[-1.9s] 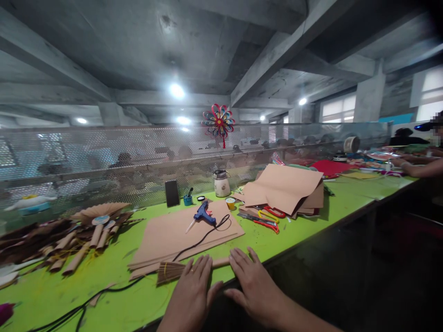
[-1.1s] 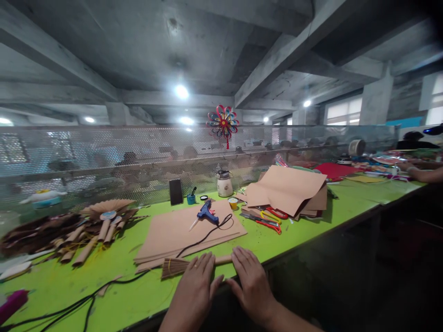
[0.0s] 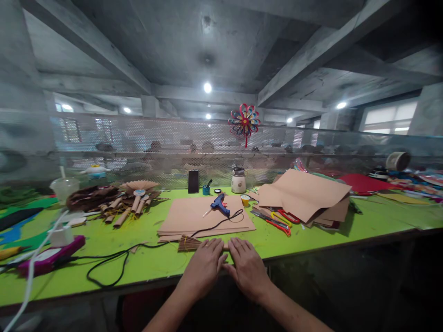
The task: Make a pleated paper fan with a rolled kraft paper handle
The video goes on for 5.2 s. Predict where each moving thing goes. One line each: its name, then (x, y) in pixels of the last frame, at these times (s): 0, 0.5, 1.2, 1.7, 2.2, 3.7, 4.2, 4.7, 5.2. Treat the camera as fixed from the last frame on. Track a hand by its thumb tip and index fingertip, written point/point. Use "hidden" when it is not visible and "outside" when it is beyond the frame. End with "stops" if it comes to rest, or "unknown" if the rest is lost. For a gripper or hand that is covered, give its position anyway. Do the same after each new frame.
pleated kraft paper fan with rolled handle: (210, 245) (210, 246) (210, 246) (215, 247) (217, 245) (217, 243) (216, 245) (216, 223) (209, 230)
left hand: (224, 256)/(226, 245) (224, 252)/(227, 246) (223, 252)/(225, 245) (222, 251)/(226, 247) (218, 246)/(216, 251) (217, 240)/(215, 246) (216, 241)/(217, 244) (219, 251)/(223, 251) (222, 234)/(223, 237)
right hand: (225, 262)/(227, 243) (226, 262)/(227, 243) (226, 262)/(227, 243) (237, 262)/(239, 242) (237, 263)/(241, 241) (233, 262)/(235, 244) (234, 248)/(238, 250) (235, 242)/(234, 242) (228, 265)/(219, 249)

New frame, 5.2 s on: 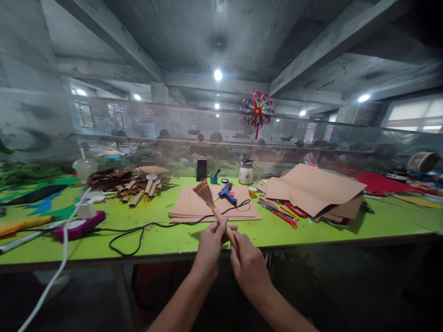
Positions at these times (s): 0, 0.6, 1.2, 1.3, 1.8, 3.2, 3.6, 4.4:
pleated kraft paper fan with rolled handle: (218, 215) (222, 227) (227, 236) (227, 237) (225, 237) (219, 220) (216, 210) (211, 192)
blue hot glue gun: (227, 193) (227, 193) (227, 193) (227, 193) (227, 193) (227, 193) (227, 193) (239, 183)
left hand: (231, 219)/(231, 222) (228, 224)/(229, 225) (236, 232)/(232, 239) (236, 232)/(231, 239) (234, 230)/(230, 239) (231, 229)/(231, 232) unknown
right hand: (235, 248)/(227, 233) (232, 259)/(223, 261) (240, 249)/(221, 266) (240, 250)/(222, 269) (238, 268)/(220, 277) (235, 251)/(219, 265) (236, 210)/(232, 223) (236, 188)/(235, 184)

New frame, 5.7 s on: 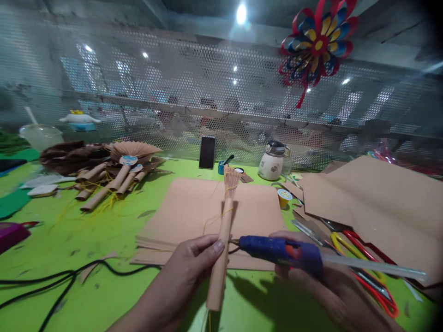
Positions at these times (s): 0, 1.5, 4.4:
pleated kraft paper fan with rolled handle: (224, 233) (224, 238) (212, 225)
blue hot glue gun: (284, 253) (283, 256) (279, 307)
left hand: (230, 246)/(234, 245) (230, 244)/(235, 251) (219, 234)/(218, 237)
right hand: (285, 271)/(280, 279) (283, 271)/(270, 256) (285, 330)/(274, 308)

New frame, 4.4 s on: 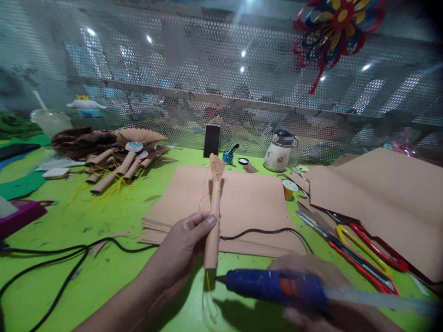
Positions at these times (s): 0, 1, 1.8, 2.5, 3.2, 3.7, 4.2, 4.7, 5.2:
pleated kraft paper fan with rolled handle: (215, 210) (209, 204) (180, 331) (218, 290) (219, 285) (220, 273) stops
blue hot glue gun: (280, 289) (243, 186) (255, 195) stops
left hand: (221, 218)/(220, 222) (223, 229)/(218, 221) outside/(216, 325) (232, 324)/(241, 317) (234, 290)/(240, 288) (233, 275)/(236, 278) (233, 279)/(234, 279) (236, 281)/(243, 271) (235, 279)/(244, 272)
right hand: (284, 310)/(273, 290) (253, 196)/(248, 176) outside (289, 322)/(286, 329) outside/(271, 315) (273, 331)/(271, 300) (275, 330)/(271, 304) (280, 328)/(271, 298) (280, 325)/(270, 296)

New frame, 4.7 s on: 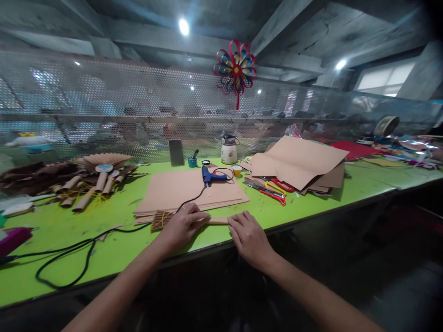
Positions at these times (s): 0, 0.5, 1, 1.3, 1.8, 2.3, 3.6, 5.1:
right hand: (230, 229)/(226, 221) (230, 228)/(226, 221) (232, 228)/(226, 219) (231, 228)/(224, 220) (230, 228)/(224, 221) (230, 228)/(225, 221) (238, 221)/(238, 205) (246, 211)/(243, 209)

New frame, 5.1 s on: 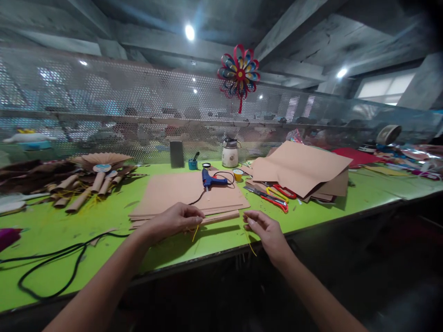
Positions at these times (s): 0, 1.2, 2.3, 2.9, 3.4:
pleated kraft paper fan with rolled handle: (200, 220) (195, 212) (196, 213) (195, 211) (181, 194)
left hand: (208, 221)/(204, 226) (204, 212)/(205, 222) (204, 213)/(208, 219) (202, 210)/(204, 212) (186, 195)/(187, 192)
right hand: (248, 219)/(244, 216) (219, 203)/(208, 207) (224, 211)/(212, 210) (228, 184)/(234, 186) (231, 181)/(233, 177)

